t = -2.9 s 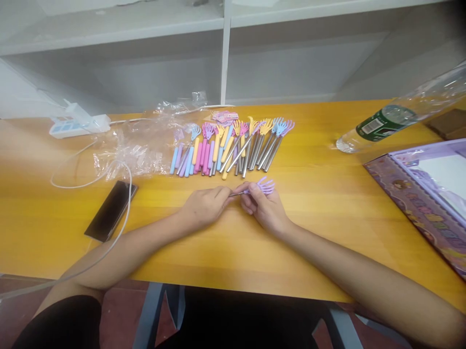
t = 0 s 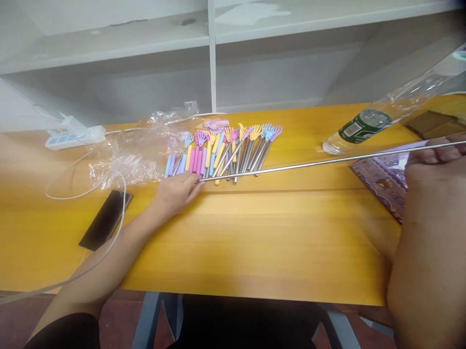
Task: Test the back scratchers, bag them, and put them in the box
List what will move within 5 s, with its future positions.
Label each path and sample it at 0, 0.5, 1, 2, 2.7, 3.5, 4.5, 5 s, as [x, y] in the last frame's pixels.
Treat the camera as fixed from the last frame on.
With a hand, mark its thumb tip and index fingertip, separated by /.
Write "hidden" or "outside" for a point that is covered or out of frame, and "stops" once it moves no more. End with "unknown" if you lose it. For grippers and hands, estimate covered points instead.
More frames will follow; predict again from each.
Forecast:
purple telescopic back scratcher: [328, 162] [328, 162] [306, 164] [253, 183] [248, 191] [237, 208] [229, 200] [231, 199]
left hand: [201, 183]/[198, 183] [201, 183]/[196, 184] [207, 188]/[202, 192] [214, 196]/[211, 198] [218, 201]/[215, 202] [230, 212]/[225, 214] [225, 205]/[218, 204] [226, 205]/[221, 204]

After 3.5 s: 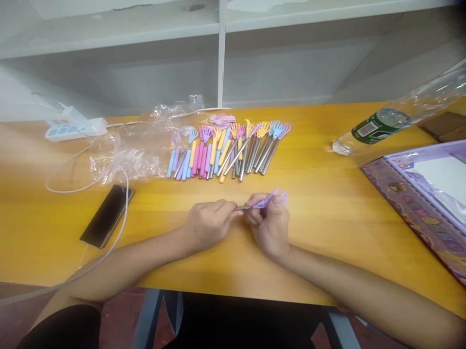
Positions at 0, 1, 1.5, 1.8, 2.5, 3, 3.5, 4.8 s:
purple telescopic back scratcher: [243, 207] [234, 199] [237, 198] [260, 190] [262, 199] [261, 199] [261, 199] [255, 208]
left hand: [236, 211]/[229, 212] [230, 204]/[223, 202] [231, 204]/[225, 202] [231, 209]/[227, 208] [117, 140]/[107, 126] [131, 145]/[133, 130] [127, 128]/[130, 128] [218, 213]/[219, 182]
right hand: [284, 188]/[253, 201] [260, 184]/[238, 194] [263, 181]/[240, 192] [308, 158]/[280, 175] [297, 155]/[277, 177] [291, 156]/[275, 177] [288, 157]/[274, 178] [280, 168]/[265, 188]

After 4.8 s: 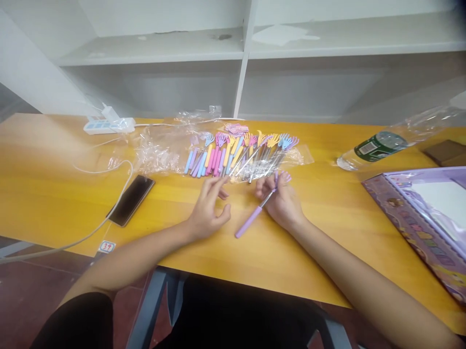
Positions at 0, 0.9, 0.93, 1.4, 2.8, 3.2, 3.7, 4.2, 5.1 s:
purple telescopic back scratcher: [262, 205] [274, 202] [273, 204] [260, 213] [242, 229] [243, 227] [241, 220] [241, 211] [238, 205]
clear plastic bag: [275, 161] [264, 167] [260, 171] [239, 190] [228, 172] [228, 172] [226, 171] [222, 171] [219, 171]
left hand: [229, 205]/[234, 177] [219, 195]/[222, 191] [217, 190]/[219, 189] [239, 223]/[241, 208] [224, 188]/[222, 189] [222, 190]/[229, 189] [221, 191]/[231, 187] [226, 192]/[231, 185] [225, 194]/[231, 186]
right hand: [287, 171]/[272, 189] [267, 177]/[272, 176] [265, 179]/[268, 177] [246, 189]/[245, 186] [233, 213]/[233, 230] [234, 210]/[238, 230] [235, 212]/[238, 226] [236, 206]/[235, 220] [237, 208]/[231, 217]

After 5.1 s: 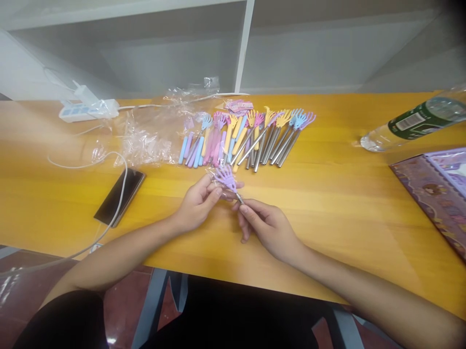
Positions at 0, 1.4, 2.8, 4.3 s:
purple telescopic back scratcher: [241, 201] [228, 194] [235, 189] [244, 179]
clear plastic bag: [217, 162] [217, 155] [234, 153] [246, 169]
left hand: [226, 190]/[232, 178] [227, 191]/[223, 184] [232, 215]/[238, 212] [235, 236]/[237, 233]
right hand: [240, 206]/[234, 214] [232, 233]/[231, 239] [227, 246]/[226, 238] [243, 220]/[257, 216]

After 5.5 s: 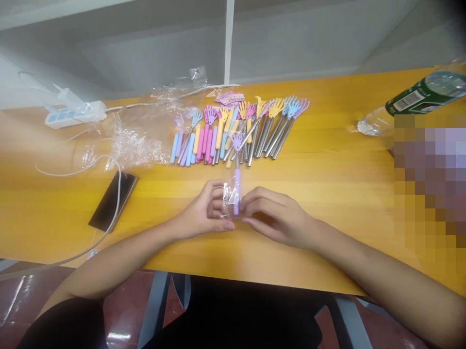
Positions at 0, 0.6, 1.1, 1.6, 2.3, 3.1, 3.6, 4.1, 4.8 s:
purple telescopic back scratcher: [237, 174] [236, 178] [234, 180] [232, 180] [241, 180] [247, 188] [248, 210] [248, 245] [251, 247]
clear plastic bag: [236, 167] [234, 171] [233, 172] [233, 172] [243, 167] [250, 177] [256, 199] [243, 232] [246, 236]
left hand: [235, 228]/[230, 189] [235, 214]/[231, 213] [236, 214]/[227, 214] [236, 215]/[224, 213] [238, 223]/[231, 212] [238, 230]/[220, 216] [234, 223]/[225, 216] [215, 184]/[213, 182] [216, 183]/[214, 181]
right hand: [245, 221]/[246, 220] [242, 211]/[245, 214] [242, 215]/[251, 220] [240, 216]/[249, 218] [235, 229]/[237, 208] [237, 238]/[235, 220] [249, 193]/[254, 204] [230, 228]/[248, 240] [232, 234]/[251, 241]

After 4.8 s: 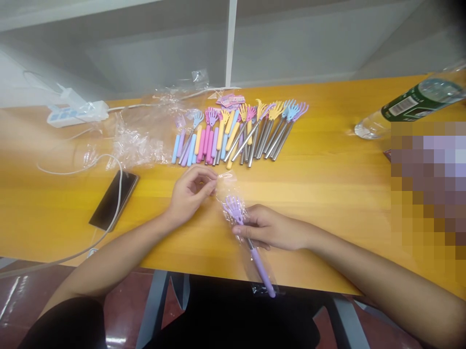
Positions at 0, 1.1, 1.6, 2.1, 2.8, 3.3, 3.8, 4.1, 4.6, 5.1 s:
purple telescopic back scratcher: [251, 246] [246, 269] [229, 263] [228, 263] [223, 250] [221, 248] [221, 248] [221, 246] [221, 245] [217, 256]
clear plastic bag: [246, 235] [242, 257] [229, 254] [228, 253] [222, 240] [220, 239] [220, 239] [220, 237] [220, 238] [217, 245]
small pink label card: hidden hidden hidden hidden hidden [231, 97] [233, 95] [238, 89] [251, 159] [250, 169]
left hand: [217, 182]/[215, 181] [226, 191]/[219, 190] [225, 195]/[211, 191] [225, 198]/[232, 188] [214, 186]/[219, 174] [214, 186]/[219, 175] [214, 187]/[219, 174] [216, 190]/[219, 172] [219, 191]/[218, 167] [225, 200]/[227, 177]
right hand: [233, 232]/[251, 241] [233, 200]/[234, 201] [238, 188]/[240, 195] [242, 187]/[242, 198] [242, 101]/[243, 92] unknown

